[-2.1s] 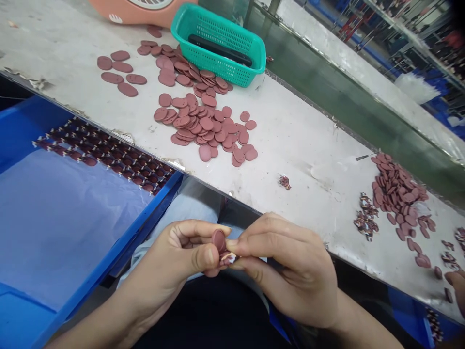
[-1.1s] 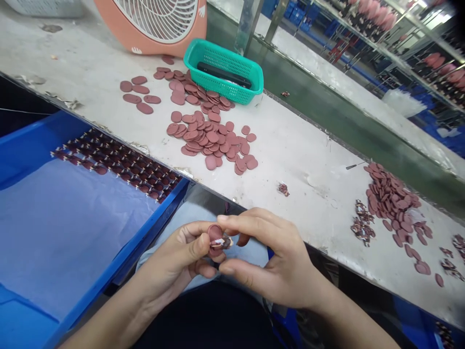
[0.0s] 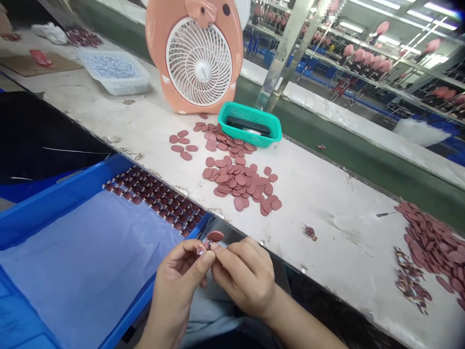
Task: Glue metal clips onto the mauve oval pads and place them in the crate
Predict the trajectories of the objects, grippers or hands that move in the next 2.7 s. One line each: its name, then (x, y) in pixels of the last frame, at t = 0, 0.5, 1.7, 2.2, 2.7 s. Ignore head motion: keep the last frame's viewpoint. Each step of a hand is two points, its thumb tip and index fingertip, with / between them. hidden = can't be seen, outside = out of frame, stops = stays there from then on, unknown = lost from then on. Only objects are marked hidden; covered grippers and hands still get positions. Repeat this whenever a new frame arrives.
mauve oval pad with metal clip: (211, 241) (137, 210) hidden hidden hidden
left hand: (217, 251)/(209, 252) (139, 210)/(135, 212) unknown
right hand: (216, 258)/(213, 250) (266, 259)/(261, 259) (347, 140)/(358, 140) unknown

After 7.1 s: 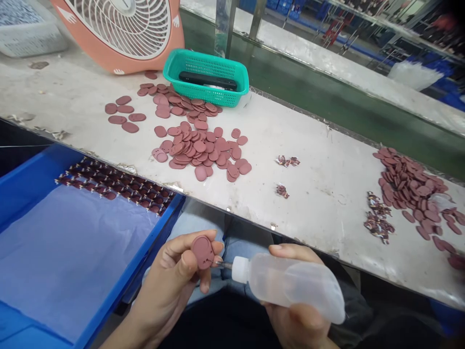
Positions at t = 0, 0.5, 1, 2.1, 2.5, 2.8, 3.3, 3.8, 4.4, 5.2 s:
mauve oval pad: (203, 252) (204, 255) (206, 251) (189, 243) (197, 257) (197, 268) (201, 272) (203, 273) (206, 280) (205, 268)
metal clip: (281, 191) (281, 191) (281, 191) (287, 190) (258, 240) (215, 264) (211, 273) (208, 284) (211, 303) (209, 278)
translucent glue bottle: hidden hidden (305, 274) (329, 199) stops
left hand: (198, 250)/(214, 234) (201, 251)/(215, 235) (204, 246)/(214, 233) (191, 233)/(196, 224) (196, 247)/(207, 238) (196, 256)/(208, 271) (201, 264)/(211, 272) (204, 261)/(217, 263) (213, 268)/(224, 276) (209, 258)/(220, 265)

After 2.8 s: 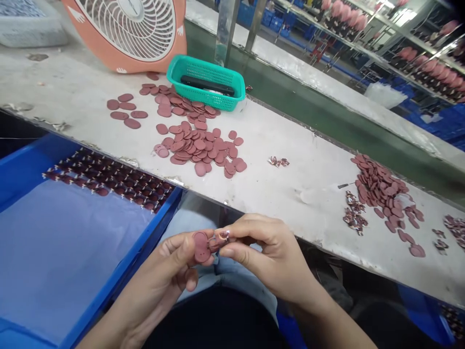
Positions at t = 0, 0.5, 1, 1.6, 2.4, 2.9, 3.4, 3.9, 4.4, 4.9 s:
mauve oval pad: (201, 246) (204, 250) (205, 252) (209, 255) (208, 248) (199, 242) (192, 240) (185, 211) (128, 218) (107, 201)
metal clip: (219, 239) (214, 248) (212, 256) (217, 269) (212, 254) (203, 242) (196, 240) (183, 219) (123, 218) (100, 199)
left hand: (201, 234)/(210, 251) (205, 241)/(213, 253) (207, 240)/(217, 246) (217, 244)/(224, 254) (211, 238)/(219, 247) (195, 233)/(204, 239) (188, 229)/(199, 238) (164, 220)/(179, 220) (124, 211)/(129, 215) (106, 201)/(99, 201)
right hand: (218, 251)/(212, 241) (217, 255)/(206, 249) (219, 258)/(207, 253) (227, 266)/(213, 266) (219, 255)/(209, 259) (217, 252)/(206, 228) (205, 246)/(192, 233) (192, 225)/(185, 217) (142, 246)/(138, 238) (199, 235)/(191, 232)

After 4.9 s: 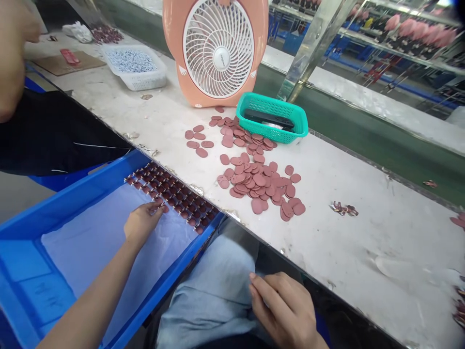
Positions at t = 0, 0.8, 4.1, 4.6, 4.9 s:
mauve oval pad: hidden hidden (273, 284) (299, 302) (295, 301)
translucent glue bottle: (403, 269) (403, 269) (407, 269) outside outside
left hand: (162, 208)/(157, 206) (228, 217)/(226, 196) (284, 286)/(271, 251) (313, 306)/(292, 271) (301, 306)/(291, 275)
right hand: (256, 284)/(250, 280) (419, 279)/outside (397, 277)/(424, 262) outside/(398, 329) outside/(398, 339)

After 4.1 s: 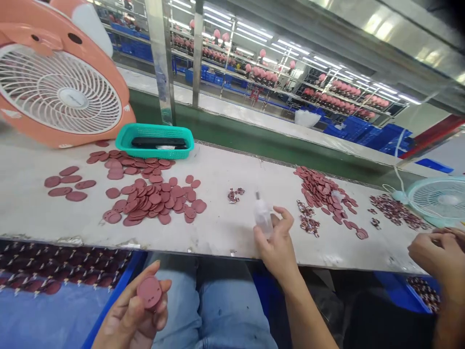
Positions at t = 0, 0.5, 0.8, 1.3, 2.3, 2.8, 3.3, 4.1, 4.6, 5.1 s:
mauve oval pad: (149, 292) (165, 291) (167, 292) (165, 291) (165, 293) (158, 290) (161, 295) (166, 302) (168, 312) (165, 315)
metal clip: hidden hidden hidden hidden hidden hidden hidden (215, 262) (176, 304) (171, 315)
translucent glue bottle: (263, 217) (244, 280) (232, 286) (229, 287) (239, 283) (236, 250) (220, 220) stops
left hand: (149, 287)/(156, 263) (163, 287)/(172, 269) (163, 293)/(173, 272) (164, 291)/(172, 272) (164, 292)/(169, 275) (160, 285)/(161, 271) unknown
right hand: (257, 226)/(268, 209) (264, 287)/(235, 260) (244, 304)/(227, 267) (239, 305)/(226, 268) (251, 299)/(232, 266) (257, 238)/(232, 241) (218, 241)/(222, 207) (219, 264)/(212, 254) (178, 316)/(172, 305) (177, 318)/(167, 314)

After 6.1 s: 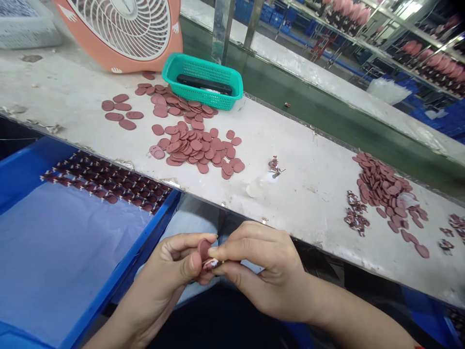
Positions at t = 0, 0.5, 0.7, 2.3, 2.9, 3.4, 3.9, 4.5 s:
mauve oval pad: (206, 255) (206, 250) (207, 247) hidden (114, 211) hidden hidden hidden
metal clip: (211, 264) (211, 254) (212, 248) hidden (105, 211) hidden hidden hidden
translucent glue bottle: (260, 185) (260, 185) (260, 185) (260, 185) (260, 185) (260, 185) (258, 186) (227, 233)
left hand: (205, 251)/(212, 239) (207, 247)/(216, 239) (214, 243)/(220, 235) unknown
right hand: (216, 263)/(208, 262) (213, 273)/(206, 247) (225, 265)/(215, 235) (334, 97)/(338, 95) unknown

